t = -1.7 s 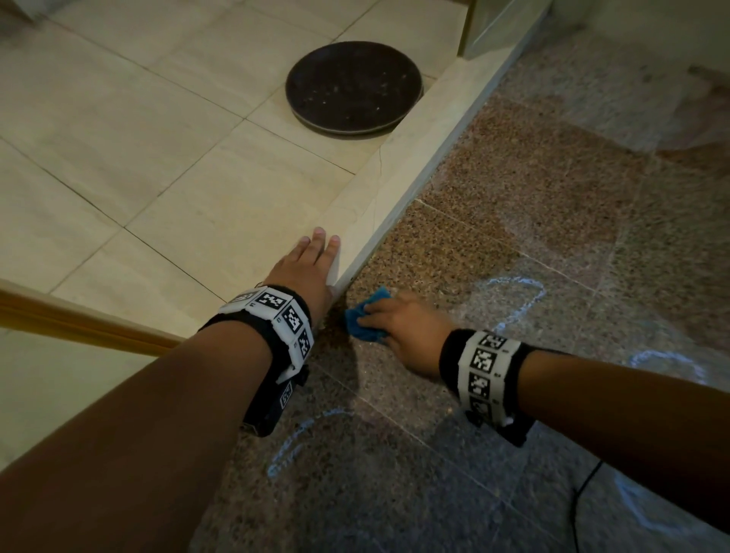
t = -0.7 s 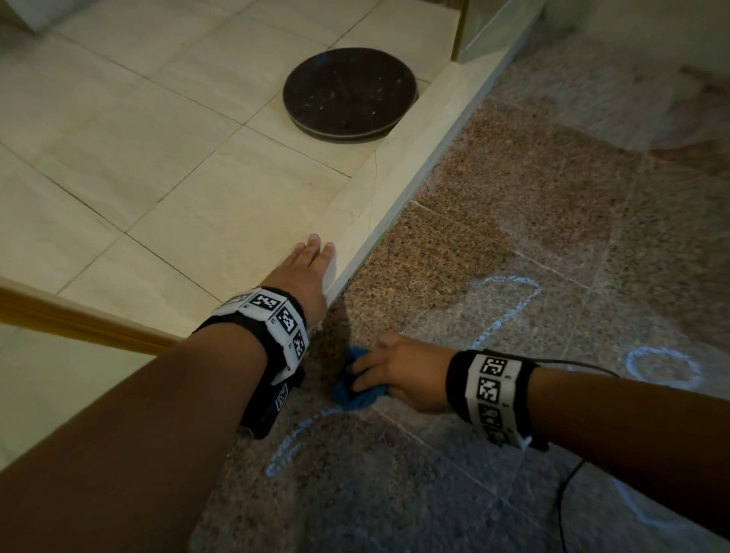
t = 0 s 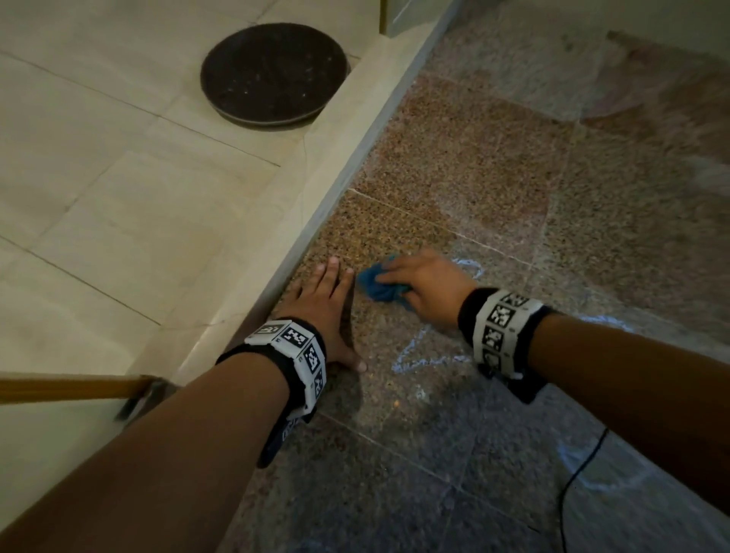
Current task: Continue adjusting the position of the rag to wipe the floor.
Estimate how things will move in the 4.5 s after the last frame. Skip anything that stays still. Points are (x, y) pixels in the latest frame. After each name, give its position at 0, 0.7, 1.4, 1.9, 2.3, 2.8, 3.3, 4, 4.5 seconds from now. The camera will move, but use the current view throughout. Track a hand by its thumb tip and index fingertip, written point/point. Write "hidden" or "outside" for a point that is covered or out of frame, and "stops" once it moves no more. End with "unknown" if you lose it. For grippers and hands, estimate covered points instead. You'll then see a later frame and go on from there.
blue rag: (380, 283) (433, 240) (386, 288) (385, 278) (386, 273) (379, 286) (385, 278) (422, 257) (446, 256)
left hand: (365, 366)/(350, 267) (363, 369)/(351, 267) (364, 366)/(350, 266) (363, 367)/(350, 265) (365, 368)/(350, 266) (365, 368)/(350, 266) (363, 367)/(350, 265) (364, 364)/(349, 265) (406, 310)/(395, 252)
right hand: (406, 286)/(376, 270) (445, 256)/(434, 233) (397, 311)/(382, 278) (407, 289)/(379, 275) (410, 285)/(383, 268) (401, 300)/(377, 280) (416, 284)/(388, 271) (447, 261)/(423, 247) (469, 265)/(446, 248)

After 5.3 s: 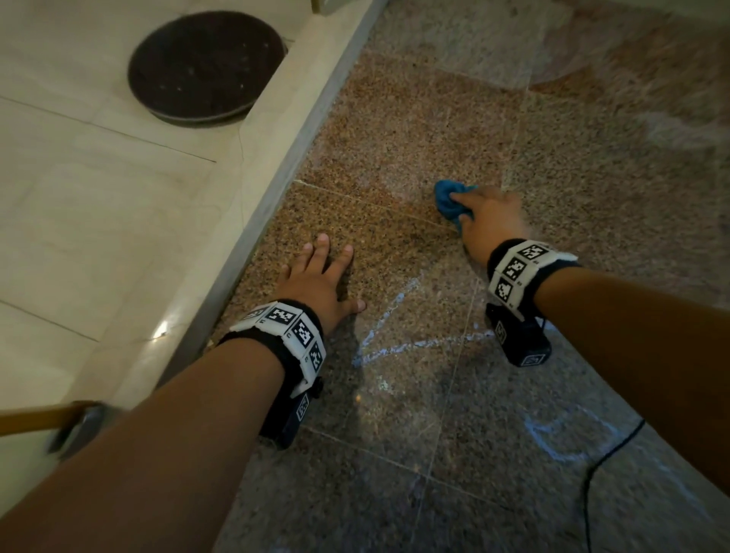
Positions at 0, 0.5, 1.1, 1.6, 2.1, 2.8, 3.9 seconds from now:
blue rag: (452, 200) (439, 239) (415, 274) (391, 275) (358, 269) (322, 340) (328, 378)
left hand: (363, 300)/(349, 245) (362, 303)/(349, 245) (346, 388)/(343, 275) (343, 386)/(339, 273) (308, 402)/(296, 285) stops
right hand: (465, 212)/(456, 193) (455, 252)/(439, 227) (428, 293)/(414, 262) (402, 289)/(393, 266) (374, 282)/(360, 252) (345, 343)/(317, 325) (351, 389)/(321, 366)

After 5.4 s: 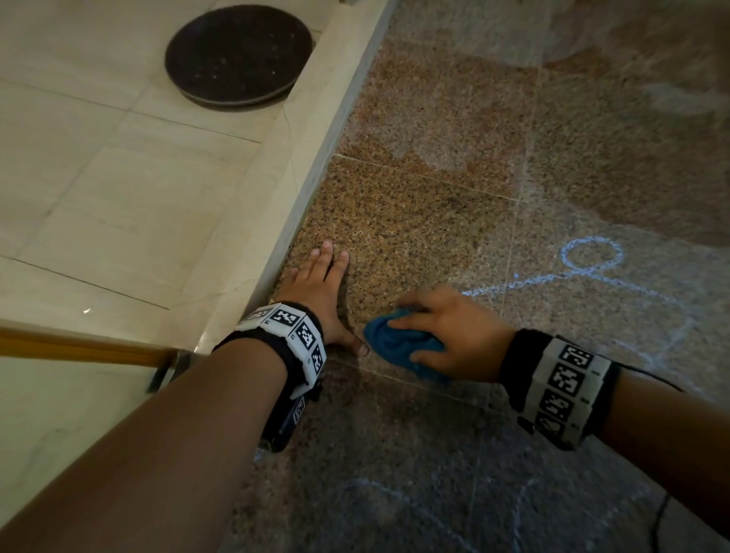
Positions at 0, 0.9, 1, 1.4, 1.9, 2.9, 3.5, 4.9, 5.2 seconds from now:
blue rag: (397, 340) (409, 324) (408, 359) (411, 356) (344, 312) (419, 266) (437, 199) (474, 217) (478, 225)
left hand: (364, 350)/(344, 248) (365, 352)/(343, 250) (365, 351)/(343, 249) (365, 351)/(345, 250) (337, 359)/(325, 256) (405, 319)/(384, 222) (408, 325)/(388, 227) stops
right hand: (405, 348)/(386, 311) (437, 341)/(410, 334) (446, 383)/(417, 378) (442, 377)/(421, 373) (369, 315)/(334, 301) (436, 280)/(412, 260) (458, 212)/(436, 195) (491, 235)/(474, 215) (497, 239)/(478, 221)

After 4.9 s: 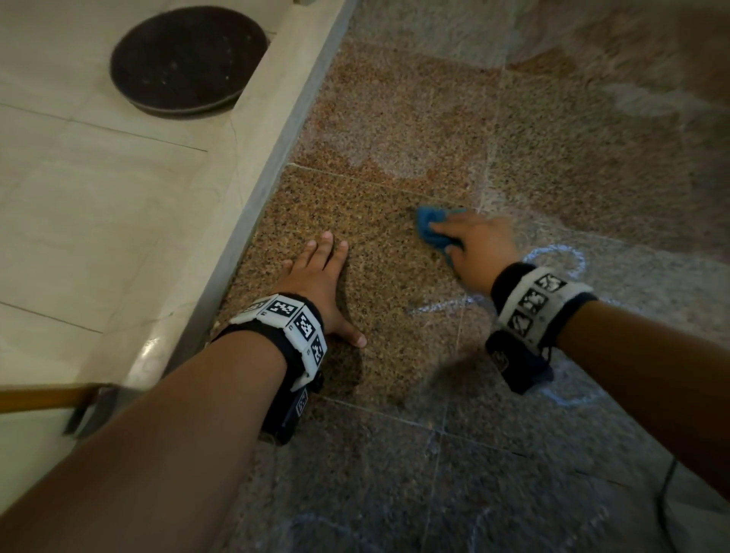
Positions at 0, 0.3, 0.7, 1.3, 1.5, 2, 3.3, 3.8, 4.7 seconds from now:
blue rag: (433, 227) (437, 235) (419, 277) (427, 274) (388, 323) (396, 320) (400, 334) (428, 340) (410, 367)
left hand: (364, 343)/(343, 239) (363, 345)/(343, 240) (363, 346)/(340, 246) (363, 346)/(340, 248) (361, 346)/(340, 248) (369, 375)/(366, 270) (367, 374)/(367, 269) (361, 388)/(366, 279) (361, 387)/(366, 279)
right hand: (450, 246)/(434, 224) (457, 250)/(438, 231) (447, 287)/(421, 270) (442, 298)/(426, 272) (412, 343)/(386, 317) (418, 338)/(391, 315) (436, 345)/(402, 332) (450, 356)/(430, 343) (433, 401)/(408, 375)

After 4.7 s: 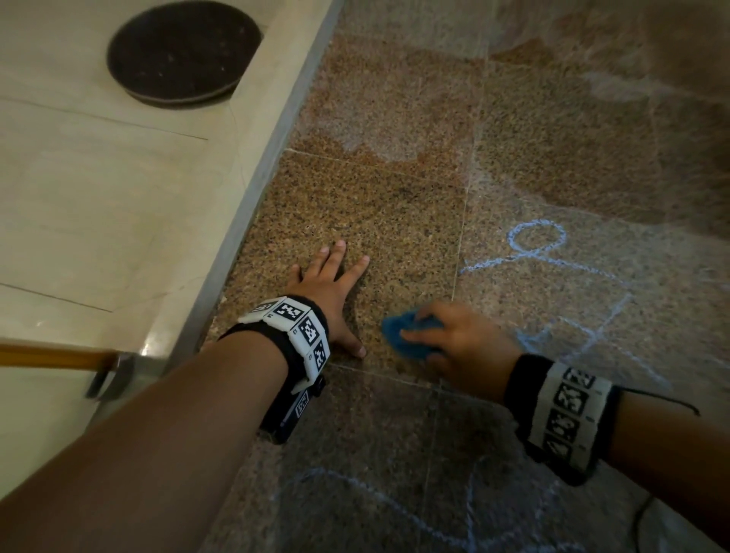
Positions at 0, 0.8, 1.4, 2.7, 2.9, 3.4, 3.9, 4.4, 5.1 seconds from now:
blue rag: (408, 334) (429, 248) (421, 268) (484, 261) (483, 260) (464, 220) (473, 213) (458, 233) (470, 228)
left hand: (363, 354)/(365, 255) (375, 338)/(368, 248) (409, 327)/(400, 228) (449, 322)/(441, 228) stops
right hand: (431, 363)/(407, 341) (449, 261)/(429, 231) (441, 282)/(419, 251) (490, 254)/(466, 241) (491, 272)/(465, 248) (482, 243)/(451, 215) (491, 225)/(473, 195) (478, 237)/(451, 211) (497, 241)/(467, 215)

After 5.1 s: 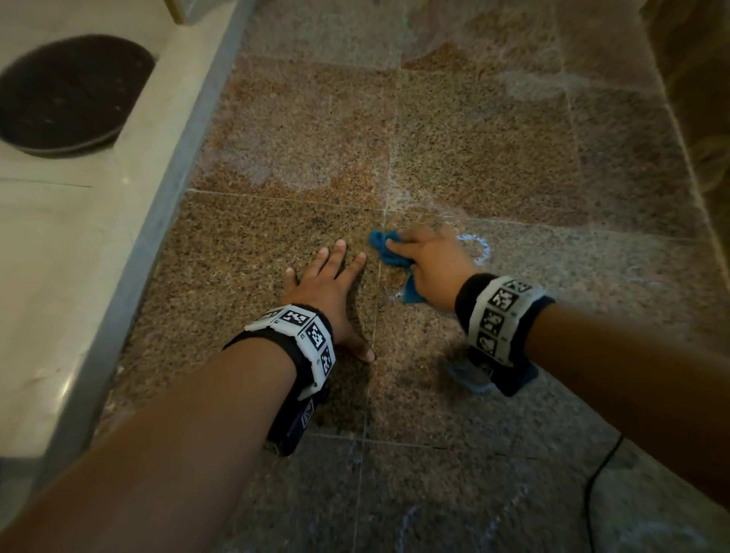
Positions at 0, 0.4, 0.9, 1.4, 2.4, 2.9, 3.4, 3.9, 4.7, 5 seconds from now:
blue rag: (391, 252) (381, 299) (382, 296) (402, 292) (380, 311) (396, 300) (419, 248) (442, 225) (456, 220) (415, 273)
left hand: (373, 358)/(360, 254) (375, 356)/(357, 253) (369, 384)/(349, 281) (368, 385)/(349, 279) stops
right hand: (419, 263)/(387, 238) (406, 310)/(371, 285) (405, 284)/(372, 275) (423, 303)/(394, 279) (407, 330)/(370, 302) (424, 308)/(387, 284) (443, 258)/(415, 238) (461, 232)/(439, 218) (476, 234)/(454, 210) (438, 280)/(407, 260)

